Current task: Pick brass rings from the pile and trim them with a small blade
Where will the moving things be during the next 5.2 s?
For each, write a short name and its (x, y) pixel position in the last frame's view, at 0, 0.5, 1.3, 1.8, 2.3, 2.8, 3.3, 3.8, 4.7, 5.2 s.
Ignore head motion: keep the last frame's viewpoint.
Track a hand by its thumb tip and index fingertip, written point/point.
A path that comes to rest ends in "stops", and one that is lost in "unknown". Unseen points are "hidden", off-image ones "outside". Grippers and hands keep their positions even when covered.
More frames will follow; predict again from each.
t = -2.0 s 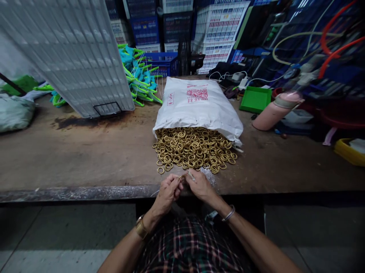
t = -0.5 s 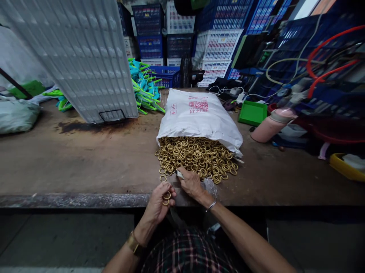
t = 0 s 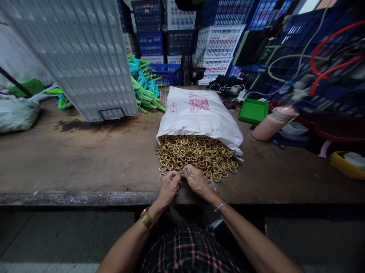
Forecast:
small blade with white handle: (189, 171) (192, 170) (191, 177) (184, 182) (184, 176) (183, 175) (192, 187) (197, 186) (198, 192) (190, 193)
bunch of brass rings: (179, 177) (182, 175) (182, 181) (179, 184) (170, 201) (168, 200) (183, 192) (189, 194) (190, 194) (187, 196)
left hand: (182, 173)/(180, 177) (184, 175)/(185, 178) (182, 179)/(183, 185) (181, 181)/(180, 187) (172, 186)/(175, 193) (171, 185)/(171, 190) (186, 186)/(184, 191) (190, 191)/(190, 195) (190, 192)/(190, 199) (187, 190)/(186, 197)
right hand: (184, 169)/(184, 174) (185, 171)/(187, 176) (187, 177)/(186, 182) (188, 187)/(181, 185) (184, 178)/(185, 173) (187, 177)/(185, 174) (186, 186)/(185, 187) (189, 186)/(192, 197) (195, 191)/(192, 194) (195, 198)/(187, 193)

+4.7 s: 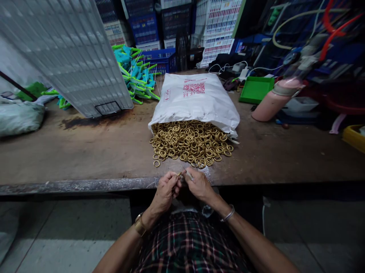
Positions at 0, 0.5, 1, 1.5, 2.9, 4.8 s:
small blade with white handle: (189, 176) (182, 178) (183, 169) (182, 159) (154, 165) hidden
bunch of brass rings: (180, 177) (175, 180) (171, 186) (163, 188) (145, 189) (164, 177)
left hand: (178, 175)/(179, 182) (175, 174)/(176, 180) (172, 177)/(175, 187) (165, 175)/(169, 176) (148, 173)/(148, 179) (165, 174)/(163, 180)
right hand: (185, 175)/(183, 178) (186, 182)/(180, 178) (188, 172)/(184, 169) (186, 161)/(184, 155) (159, 169)/(156, 163) unknown

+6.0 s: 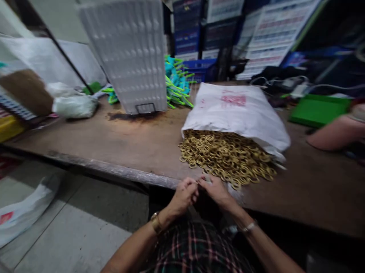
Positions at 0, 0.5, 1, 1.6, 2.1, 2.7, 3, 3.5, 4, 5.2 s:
small blade with white handle: (206, 178) (207, 188) (201, 189) (206, 177) (206, 174) (218, 177) (217, 176) (216, 173) (214, 177) (216, 178)
bunch of brass rings: (197, 184) (199, 188) (195, 189) (190, 200) (186, 194) (205, 180) (205, 181) stops
left hand: (199, 183)/(197, 188) (198, 183)/(196, 189) (196, 183)/(195, 190) (193, 187)/(194, 196) (190, 182)/(191, 185) (207, 173)/(205, 176) (207, 175)/(205, 180) (204, 175)/(203, 180) stops
right hand: (199, 180)/(199, 183) (205, 188)/(202, 190) (206, 194)/(200, 191) (211, 182)/(207, 177) (211, 178)/(207, 173) (212, 174)/(212, 180) (209, 174)/(213, 181) (207, 174)/(209, 181) (206, 175)/(206, 179) (209, 175)/(209, 182)

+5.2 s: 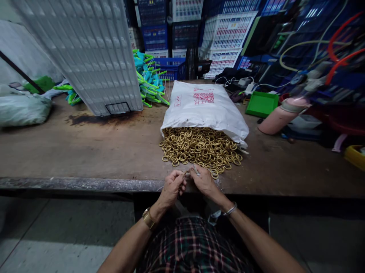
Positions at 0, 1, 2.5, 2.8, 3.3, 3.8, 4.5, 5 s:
small blade with white handle: (197, 172) (190, 169) (192, 170) (192, 169) (198, 179) (200, 191) (208, 173) (196, 165)
bunch of brass rings: (185, 177) (177, 187) (177, 187) (177, 189) (180, 199) (185, 206) hidden hidden
left hand: (185, 174)/(185, 178) (179, 174)/(181, 180) (182, 178)/(182, 178) (183, 179)/(183, 180) (185, 189)/(185, 191) (191, 197)/(191, 199) (198, 199)/(197, 200) unknown
right hand: (190, 170)/(191, 177) (185, 170)/(185, 178) (184, 172)/(182, 173) (185, 171)/(183, 175) (188, 180)/(187, 180) (191, 190)/(192, 198) (212, 174)/(205, 167) (202, 168)/(198, 166)

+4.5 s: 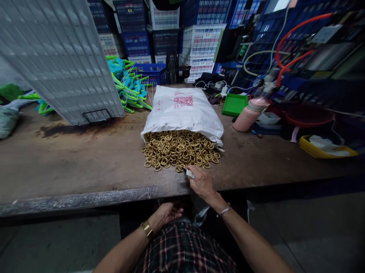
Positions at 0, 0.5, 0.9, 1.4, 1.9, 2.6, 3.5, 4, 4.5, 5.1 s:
small blade with white handle: (189, 174) (177, 167) (187, 170) (181, 179) (181, 178) (175, 186) (181, 169) (184, 166) (180, 169) (175, 175)
bunch of brass rings: hidden hidden (177, 173) (173, 181) (173, 183) (169, 185) (166, 190) (164, 195) (170, 174) (167, 175)
right hand: (192, 175)/(186, 169) (183, 170)/(179, 168) (179, 170)/(179, 171) (174, 178)/(178, 184) (175, 178)/(176, 183) (179, 190)/(173, 188) (185, 171)/(181, 168) (179, 164)/(178, 168) (173, 170)/(173, 175) (171, 175)/(168, 170)

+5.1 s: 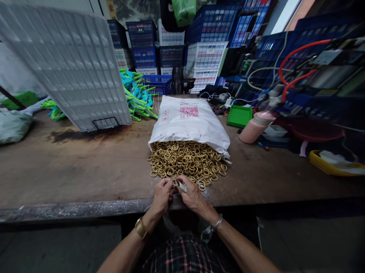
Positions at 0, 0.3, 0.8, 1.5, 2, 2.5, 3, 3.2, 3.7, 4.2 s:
small blade with white handle: (182, 187) (184, 183) (184, 186) (189, 184) (190, 185) (183, 192) (182, 191) (180, 191) (182, 185) (182, 189)
bunch of brass rings: (174, 186) (175, 183) (176, 186) (180, 188) (182, 191) (179, 193) (178, 194) (176, 193) (170, 198) (169, 199)
left hand: (174, 179)/(173, 183) (174, 180)/(172, 179) (174, 180)/(174, 182) (181, 187)/(180, 190) (181, 189)/(181, 196) (180, 189)/(179, 192) (179, 189)/(178, 194) (176, 189)/(176, 196) (170, 187)/(172, 193) (171, 190)/(170, 194)
right hand: (178, 187)/(175, 180) (182, 183)/(178, 179) (177, 185)/(177, 188) (182, 184)/(183, 189) (184, 184)/(184, 190) (188, 197)/(182, 193) (187, 196)/(181, 192) (185, 195)/(181, 193) (176, 185)/(176, 195) (175, 188)/(174, 191)

